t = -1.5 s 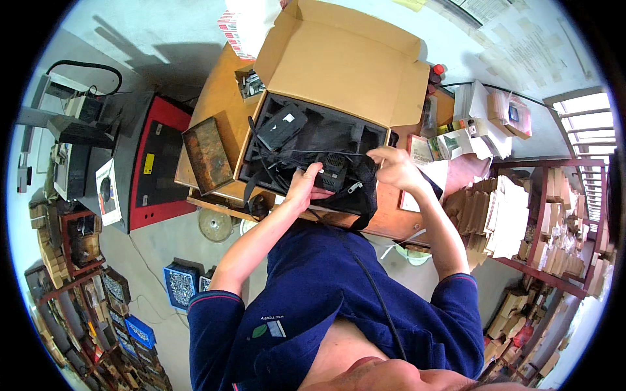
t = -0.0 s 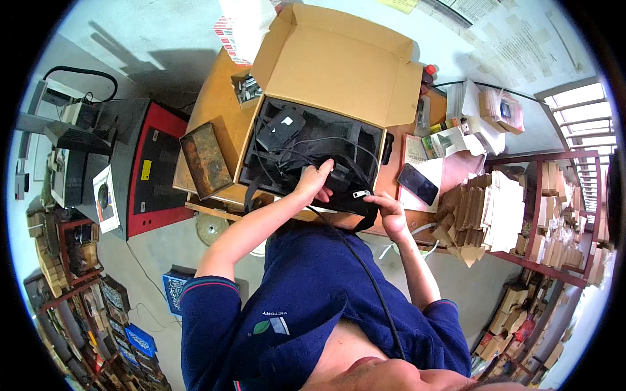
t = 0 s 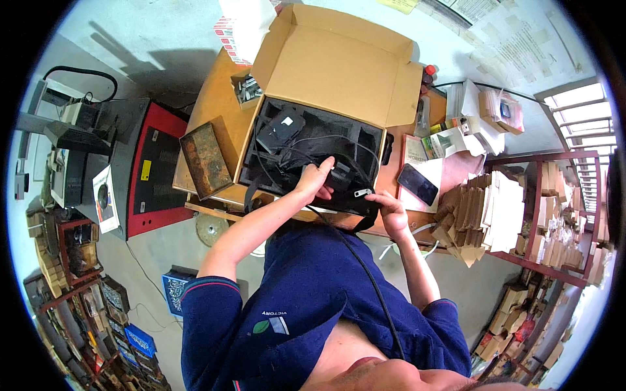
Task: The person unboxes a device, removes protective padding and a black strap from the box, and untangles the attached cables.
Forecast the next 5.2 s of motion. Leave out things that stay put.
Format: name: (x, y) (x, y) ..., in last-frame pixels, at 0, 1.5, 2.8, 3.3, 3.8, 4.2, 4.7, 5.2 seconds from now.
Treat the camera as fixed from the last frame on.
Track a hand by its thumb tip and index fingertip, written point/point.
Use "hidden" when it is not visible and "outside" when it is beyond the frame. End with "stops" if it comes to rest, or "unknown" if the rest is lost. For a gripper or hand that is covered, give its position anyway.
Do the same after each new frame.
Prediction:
black mesh zip pouch with strap: (342, 195) (342, 193) (332, 191) (328, 191) (343, 196) (345, 196) (342, 195) (336, 193)
left hand: (332, 159)/(330, 180) (354, 181)/(345, 179) (370, 202)/(366, 200) (364, 195)/(358, 191) (347, 185)/(338, 182) (351, 183)/(341, 181) (342, 174)/(337, 183) (314, 171)/(312, 176)
right hand: (382, 222)/(366, 199) (382, 213)/(370, 197) (378, 212)/(374, 204) (376, 215)/(375, 204) (377, 213)/(375, 204) (368, 209)/(365, 198) (363, 206)/(364, 198) (372, 210)/(371, 203)

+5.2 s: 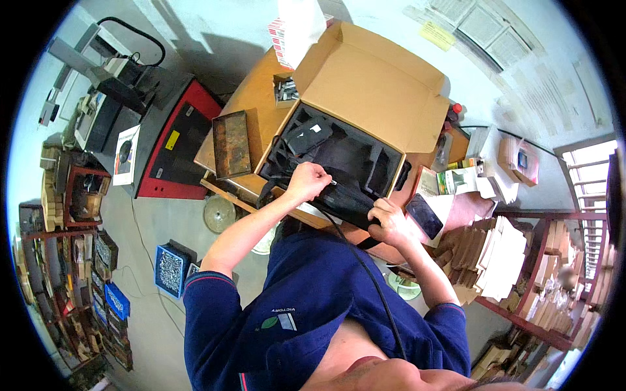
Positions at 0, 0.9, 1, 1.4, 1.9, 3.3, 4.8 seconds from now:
left hand: (329, 178)/(326, 183) (316, 175)/(312, 175) (316, 173)/(312, 175) (317, 173)/(312, 176) (320, 169)/(315, 172) (304, 183)/(305, 170) (318, 181)/(316, 179)
right hand: (375, 226)/(375, 220) (388, 226)/(388, 219) (384, 225)/(384, 218) (328, 194)/(328, 185) (339, 182)/(341, 172) (353, 184)/(359, 179) (343, 187)/(350, 180)

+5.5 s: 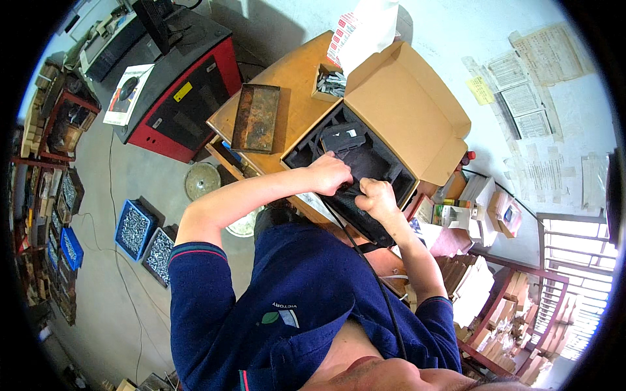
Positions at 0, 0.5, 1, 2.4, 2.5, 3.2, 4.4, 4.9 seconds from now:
black mesh zip pouch with strap: (360, 213) (361, 214) (361, 213) (397, 215) (397, 217) (378, 236) (363, 258) (360, 259)
long black cable: (360, 252) (360, 252) (360, 252) (322, 225) (322, 230) (332, 307) (284, 317) (286, 323)
left hand: (336, 186)/(343, 185) (330, 182)/(328, 182) (327, 182)/(324, 180) (278, 121)/(283, 117) (279, 108)/(286, 103) (282, 85)/(298, 67) (186, 258)/(195, 234) (167, 204)/(170, 197)
right hand: (360, 197)/(369, 192) (359, 198)/(364, 191) (358, 196)/(363, 188) (416, 200)/(426, 198) (420, 201)/(429, 199) (405, 210)/(412, 207) (395, 220)/(405, 220) (387, 227)/(397, 227)

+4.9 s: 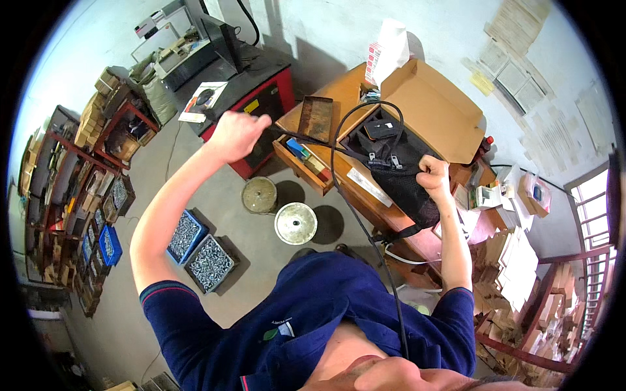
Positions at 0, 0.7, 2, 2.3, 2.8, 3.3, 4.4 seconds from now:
black mesh zip pouch with strap: (403, 186) (401, 201) (374, 218) (375, 216) (383, 212) (378, 205) (368, 201)
long black cable: (344, 200) (347, 207) (345, 226) (351, 225) (361, 227) stops
left hand: (258, 132)/(262, 126) (267, 120)/(276, 109) (289, 111)/(301, 102) (312, 106)/(329, 101) (325, 98)/(326, 96) (337, 99)/(353, 95) (344, 100)/(360, 96)
right hand: (423, 174)/(431, 172) (417, 185)/(424, 184) (391, 216)/(398, 214) (389, 215)/(391, 213) (396, 209)/(401, 209) (392, 207)/(399, 207) (384, 205)/(391, 205)

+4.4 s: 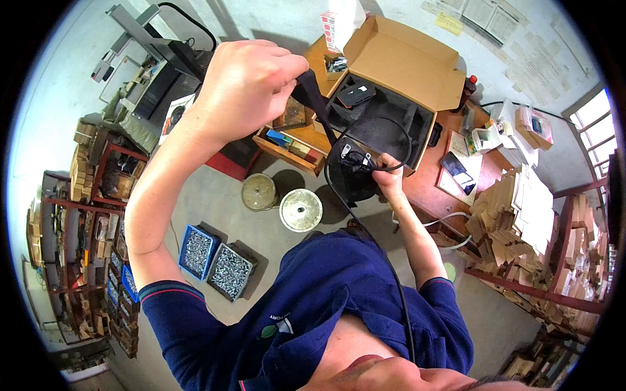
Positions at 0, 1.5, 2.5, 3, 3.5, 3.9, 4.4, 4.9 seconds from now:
black mesh zip pouch with strap: (352, 173) (338, 179) (345, 177) (352, 181) (354, 215) (345, 218) (342, 203) (337, 213)
long black cable: (344, 203) (344, 206) (357, 211) (454, 223) (402, 262) (379, 272) (417, 251) (353, 247)
left hand: (281, 78)/(296, 67) (292, 63)/(307, 50) (328, 59)/(340, 50) (339, 88)/(331, 86) (340, 134)/(352, 129) (343, 168)/(348, 164) (344, 176)/(353, 166) (342, 181)/(347, 171)
right hand: (376, 172)/(383, 170) (365, 179)/(360, 171) (308, 259)/(270, 237) (559, 237)/(555, 170) unknown

